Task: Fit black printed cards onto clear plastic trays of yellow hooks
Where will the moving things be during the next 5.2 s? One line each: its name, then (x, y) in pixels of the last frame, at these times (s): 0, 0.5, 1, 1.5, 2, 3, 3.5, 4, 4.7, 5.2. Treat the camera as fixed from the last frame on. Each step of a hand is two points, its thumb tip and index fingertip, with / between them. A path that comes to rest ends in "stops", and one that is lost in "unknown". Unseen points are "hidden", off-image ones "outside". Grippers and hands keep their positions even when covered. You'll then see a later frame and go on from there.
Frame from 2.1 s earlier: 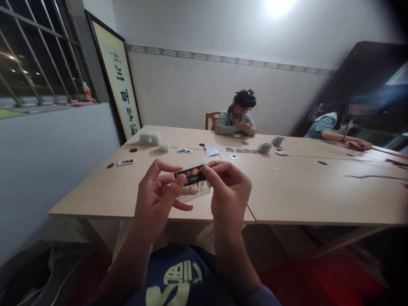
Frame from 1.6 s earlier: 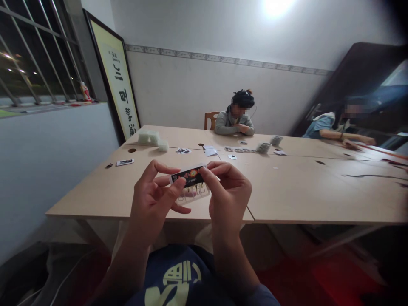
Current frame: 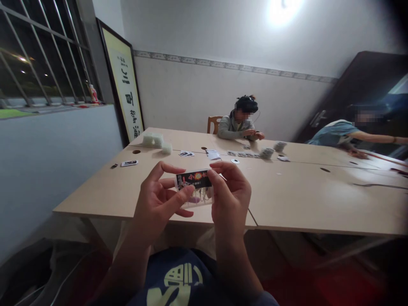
clear plastic tray of yellow hooks: (194, 190) (192, 190) (191, 187) (191, 180) (191, 176) (191, 177) (189, 177) (188, 176) (190, 178) (187, 173)
black printed card: (194, 179) (192, 179) (191, 175) (190, 170) (191, 168) (192, 171) (191, 170) (189, 168) (192, 172) (191, 174)
left hand: (199, 184)/(182, 175) (188, 179)/(177, 173) (198, 194)/(177, 170) (198, 185)/(177, 168) (197, 179)/(180, 166) (195, 180)/(184, 170) (193, 177)/(182, 169) (191, 175)/(179, 168) (197, 177)/(183, 170) (192, 177)/(181, 169)
right hand: (209, 170)/(212, 170) (211, 169)/(208, 174) (215, 175)/(215, 183) (208, 176)/(206, 179) (209, 177)/(210, 173) (203, 171)/(203, 175) (200, 171)/(201, 177) (208, 168)/(209, 177) (201, 171)/(202, 183) (196, 177)/(195, 189)

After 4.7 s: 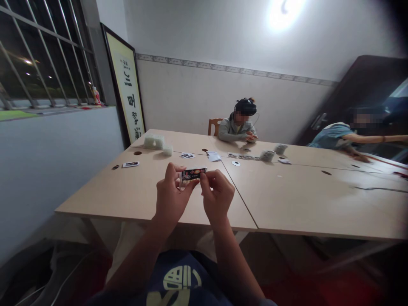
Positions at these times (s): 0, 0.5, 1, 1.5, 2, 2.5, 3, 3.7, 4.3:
clear plastic tray of yellow hooks: (191, 180) (189, 175) (190, 175) (194, 179) (195, 179) (195, 176) (198, 176) (201, 175) (196, 175)
black printed card: (194, 173) (192, 176) (194, 175) (198, 174) (197, 175) (191, 177) (195, 179) (205, 182) (202, 182)
right hand: (203, 173)/(203, 184) (197, 179)/(196, 191) (199, 178)/(201, 185) (205, 175)/(210, 179) (207, 174)/(205, 177) (197, 177)/(195, 183) (205, 181)/(201, 186) (203, 179)/(210, 181) (209, 180)/(211, 180)

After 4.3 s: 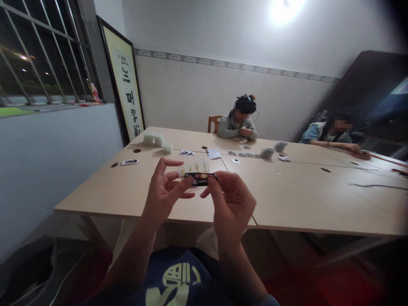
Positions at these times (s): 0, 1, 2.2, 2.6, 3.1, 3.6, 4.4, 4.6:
clear plastic tray of yellow hooks: (194, 173) (197, 183) (196, 185) (196, 185) stops
left hand: (196, 175)/(181, 167) (189, 173)/(183, 169) (185, 172)/(182, 171) stops

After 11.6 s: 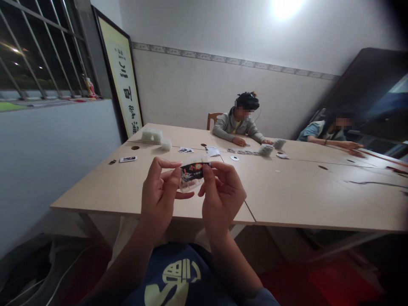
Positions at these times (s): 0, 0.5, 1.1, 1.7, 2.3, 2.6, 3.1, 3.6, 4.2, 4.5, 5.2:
left hand: (183, 167)/(177, 168) (183, 167)/(176, 169) (185, 170)/(178, 170) (186, 171)/(182, 171) (186, 171)/(182, 171) (185, 173)/(183, 172) (186, 171)/(182, 171) (185, 170)/(177, 170) (186, 175)/(176, 168) stops
right hand: (206, 166)/(205, 167) (209, 167)/(206, 169) (208, 166)/(210, 168) (208, 164)/(209, 168) (208, 164)/(210, 168) (208, 163)/(211, 166) (207, 163)/(213, 167) (207, 166)/(211, 175) (205, 166)/(211, 180) stops

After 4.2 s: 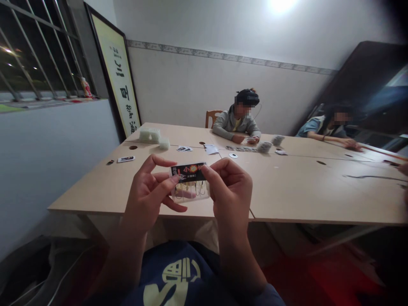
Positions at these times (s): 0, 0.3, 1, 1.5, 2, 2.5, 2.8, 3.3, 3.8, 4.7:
clear plastic tray of yellow hooks: (190, 185) (189, 186) (188, 185) (185, 184) (185, 185) (185, 184) (185, 183) (184, 179) (183, 177) (190, 177)
left hand: (183, 173)/(173, 167) (182, 174)/(173, 168) (181, 175)/(170, 168) (181, 169)/(167, 167) (183, 170)/(168, 168) (183, 168)/(168, 169) (183, 166)/(169, 167) (185, 163)/(171, 166) stops
right hand: (202, 164)/(208, 178) (202, 165)/(211, 181) (204, 166)/(210, 180) (198, 170)/(202, 179) (198, 172)/(202, 179) (196, 174)/(200, 181) (199, 173)/(202, 180) (199, 171)/(196, 173) (198, 171)/(195, 174) (204, 162)/(205, 170)

